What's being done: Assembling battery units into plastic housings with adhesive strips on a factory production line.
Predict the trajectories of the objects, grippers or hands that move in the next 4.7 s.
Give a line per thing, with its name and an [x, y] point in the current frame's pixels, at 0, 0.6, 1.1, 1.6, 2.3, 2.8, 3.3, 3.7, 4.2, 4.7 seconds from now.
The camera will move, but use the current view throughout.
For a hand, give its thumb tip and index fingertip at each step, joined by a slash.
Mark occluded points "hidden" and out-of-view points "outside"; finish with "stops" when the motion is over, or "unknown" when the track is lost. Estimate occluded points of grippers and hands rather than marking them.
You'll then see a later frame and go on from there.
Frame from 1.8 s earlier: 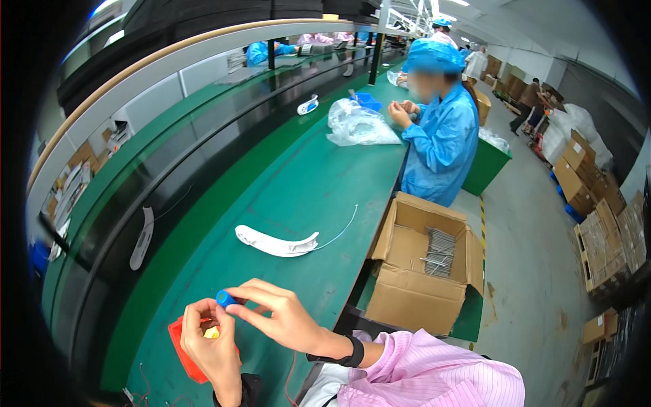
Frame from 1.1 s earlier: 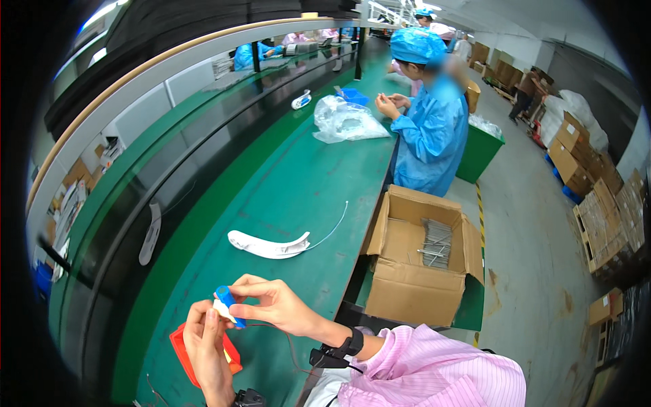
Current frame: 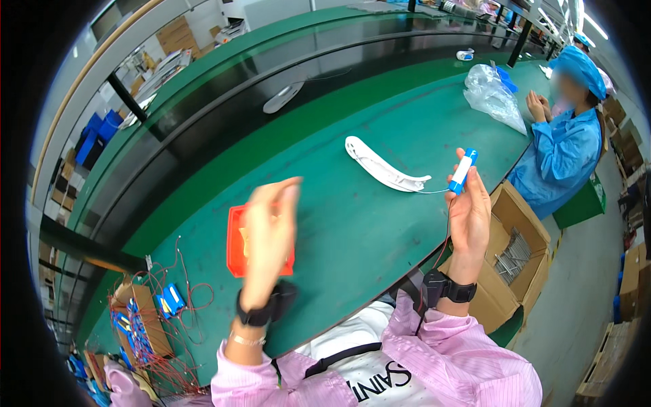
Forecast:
blue battery with wires: [463, 171] [386, 162] [368, 162] [372, 187] [341, 200] [295, 202] [301, 195] [298, 197] [294, 206] [307, 188]
white curved plastic housing: [382, 170] [372, 174] [379, 175] [354, 199] [301, 200] [283, 192] [289, 189] [288, 192] [285, 198] [306, 174]
left hand: [291, 190]/[293, 180] [372, 168]/[375, 173] [350, 162]/[362, 167] [322, 157]/[338, 162] [255, 164]/[289, 141] [242, 165]/[273, 136] [251, 163]/[281, 137] [252, 166]/[282, 142] [237, 169]/[276, 142] [307, 185]/[302, 159]
right hand: [474, 172]/[463, 156] [387, 159]/[378, 153] [366, 156]/[363, 157] [378, 175]/[360, 172] [337, 201]/[330, 180] [295, 207]/[298, 185] [309, 207]/[306, 184] [308, 209]/[303, 187] [305, 214]/[305, 186] [309, 203]/[308, 193]

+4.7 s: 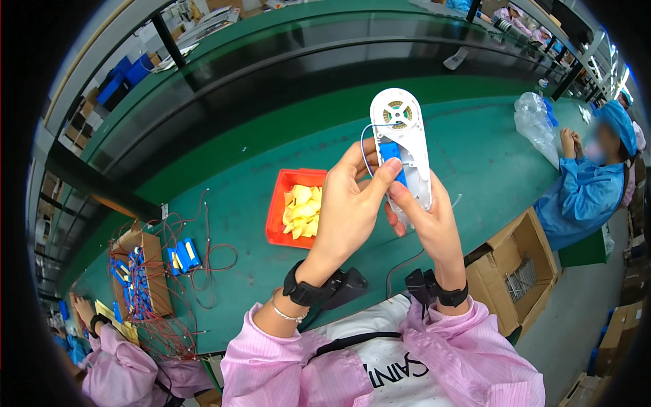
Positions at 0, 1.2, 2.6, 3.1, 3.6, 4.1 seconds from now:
blue battery with wires: [394, 166] [243, 112] hidden hidden hidden hidden
white curved plastic housing: [403, 153] [251, 103] hidden hidden hidden hidden
red plastic bin of yellow scraps: [299, 209] [299, 209] [334, 211] [333, 217] [320, 224] [326, 225]
left hand: [401, 163]/[391, 137] [229, 111]/[239, 106] [300, 203]/[285, 200] [294, 194]/[294, 190] [287, 207]/[286, 203] [173, 236]/[170, 232]
right hand: [395, 181]/[388, 171] [396, 123]/[371, 111] [603, 262]/[575, 312] [600, 277]/[579, 295] [633, 268]/[590, 238] [357, 147]/[340, 122]

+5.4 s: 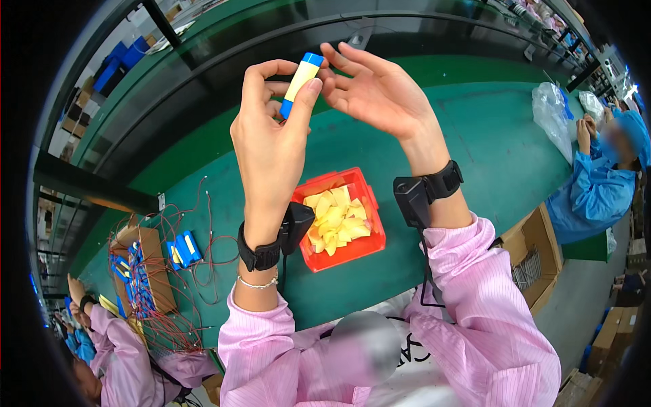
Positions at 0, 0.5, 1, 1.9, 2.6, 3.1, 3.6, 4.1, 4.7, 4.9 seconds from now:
blue battery with wires: [301, 85] [297, 88] [302, 85] [302, 88] [300, 85] [309, 86] [316, 97] [313, 71] [257, 100] [259, 97]
left hand: [318, 80]/[294, 70] [308, 81]/[293, 82] [285, 77]/[293, 73] [284, 71]/[289, 75] [278, 76]/[284, 59] [278, 79]/[281, 61] [287, 86]/[284, 63] [305, 94]/[292, 55] [255, 111]/[247, 81] [257, 105]/[253, 78]
right hand: [352, 48]/[324, 53] [324, 70]/[301, 75] [324, 70]/[299, 66] [321, 69]/[296, 56] [308, 69]/[290, 42] [316, 72]/[301, 36] [326, 87]/[307, 41] [320, 88]/[310, 46] [376, 79]/[375, 70] [424, 56]/[427, 57]

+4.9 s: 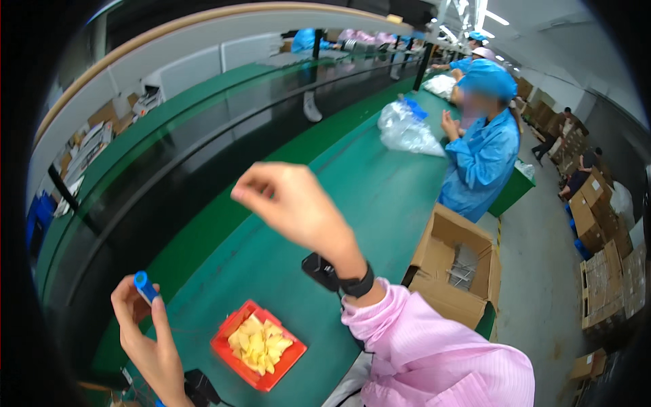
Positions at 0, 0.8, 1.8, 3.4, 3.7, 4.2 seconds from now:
blue battery with wires: [148, 290] [270, 313] [112, 318] [115, 317] [113, 317] [110, 317]
left hand: [150, 297]/[136, 275] [269, 337]/[293, 289] [106, 310]/[93, 291] [110, 313]/[95, 291] stops
right hand: [241, 192]/[246, 187] [269, 150]/[283, 142] [353, 123]/[353, 149] [418, 145]/[414, 156] [447, 157]/[443, 169] [448, 158]/[430, 171]

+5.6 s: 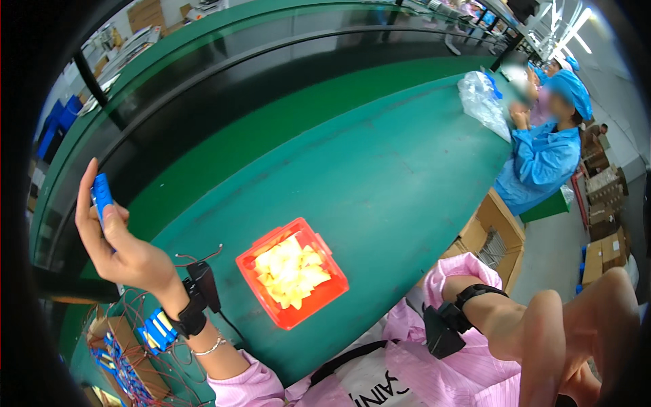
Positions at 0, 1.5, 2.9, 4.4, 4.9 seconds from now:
right hand: [594, 336]/[595, 325] [562, 186]/[510, 225] outside/[583, 396] [586, 352]/[591, 339] [586, 354]/[585, 342]

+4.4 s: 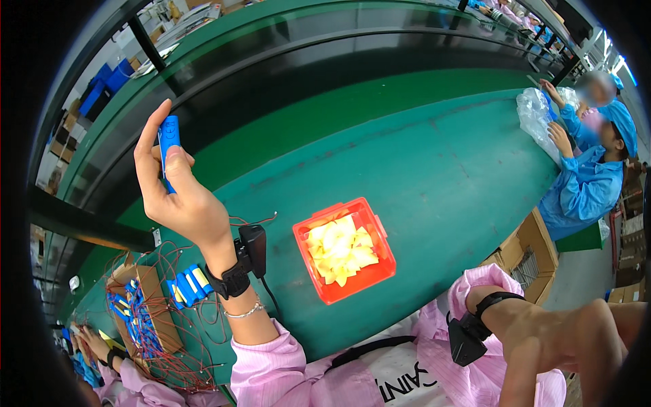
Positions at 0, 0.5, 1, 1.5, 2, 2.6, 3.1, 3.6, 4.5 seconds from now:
right hand: [598, 368]/[605, 352] [600, 362]/[602, 347] [602, 348]/[598, 335] [604, 337]/[593, 331] [605, 322]/[588, 317] [608, 285]/[586, 291] [588, 194]/[560, 209] [586, 355]/[588, 346] [589, 385]/[581, 400]

